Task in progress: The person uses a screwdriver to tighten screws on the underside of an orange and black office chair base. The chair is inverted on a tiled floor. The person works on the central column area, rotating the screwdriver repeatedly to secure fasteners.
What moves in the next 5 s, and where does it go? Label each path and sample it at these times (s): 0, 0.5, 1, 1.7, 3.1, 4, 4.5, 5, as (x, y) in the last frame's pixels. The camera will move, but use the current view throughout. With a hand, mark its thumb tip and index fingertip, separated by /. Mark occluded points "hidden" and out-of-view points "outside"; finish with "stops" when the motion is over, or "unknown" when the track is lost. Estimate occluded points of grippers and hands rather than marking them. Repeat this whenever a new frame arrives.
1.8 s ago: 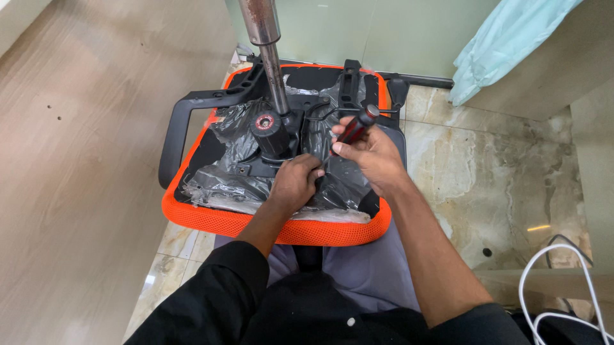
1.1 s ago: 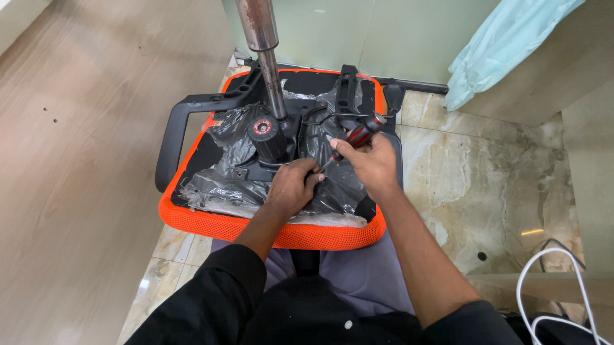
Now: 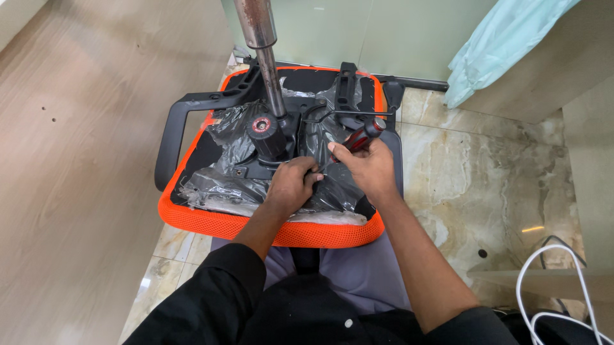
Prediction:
right hand: (334, 147)/(344, 144) (325, 148)/(343, 152) (330, 145)/(342, 149) (331, 151)/(334, 140) (326, 148)/(334, 152) (333, 142)/(342, 130) stops

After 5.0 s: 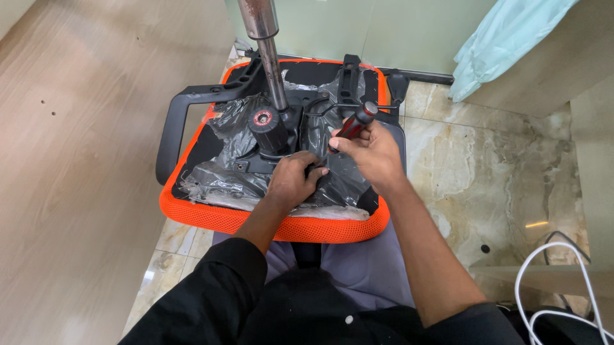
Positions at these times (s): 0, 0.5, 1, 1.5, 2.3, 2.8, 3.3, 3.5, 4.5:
red and black screwdriver: (352, 127) (358, 128) (360, 129) (355, 127) (359, 131) (357, 128) (363, 133) (363, 137) (366, 130)
right hand: (334, 141)/(342, 124) (340, 137)/(344, 122) (347, 144)/(346, 126) (338, 147)/(341, 129) (333, 137)/(345, 137) (340, 134)/(345, 120) (350, 139)/(370, 109) (340, 134)/(361, 124) (351, 137)/(356, 125)

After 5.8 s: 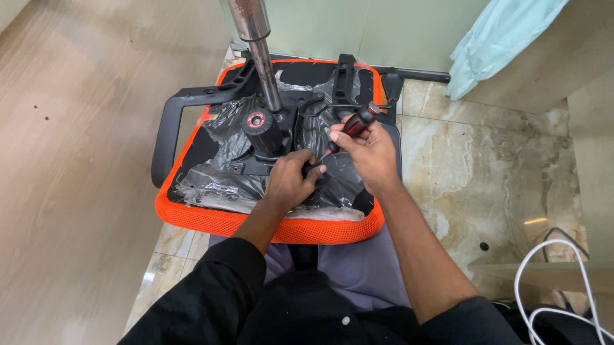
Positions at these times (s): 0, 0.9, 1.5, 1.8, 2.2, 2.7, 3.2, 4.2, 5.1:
red and black screwdriver: (353, 126) (355, 131) (349, 126) (355, 130) (359, 137) (350, 140) (351, 133) stops
right hand: (335, 134)/(343, 118) (343, 141)/(344, 124) (334, 136)/(340, 120) (334, 137)/(344, 128) (337, 133)/(352, 143) (324, 143)/(331, 144) (329, 136)/(342, 135) (328, 135)/(341, 136) (338, 138)/(346, 119)

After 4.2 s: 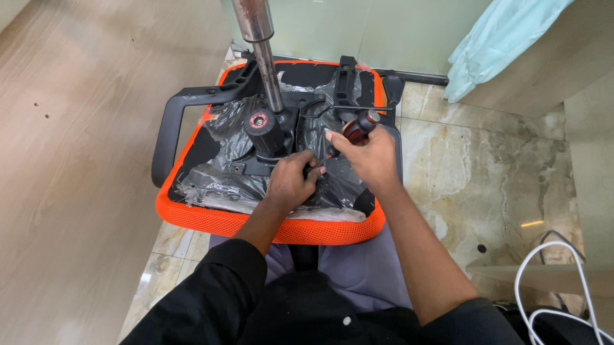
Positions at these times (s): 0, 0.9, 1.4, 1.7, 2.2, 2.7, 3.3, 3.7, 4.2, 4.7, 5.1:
right hand: (331, 136)/(343, 137) (341, 138)/(349, 120) (344, 148)/(347, 124) (331, 142)/(341, 138) (335, 143)/(340, 126) (340, 144)/(346, 131) (335, 142)/(344, 146) (336, 143)/(345, 141) (340, 141)/(347, 140) (333, 138)/(343, 134) (338, 142)/(344, 141)

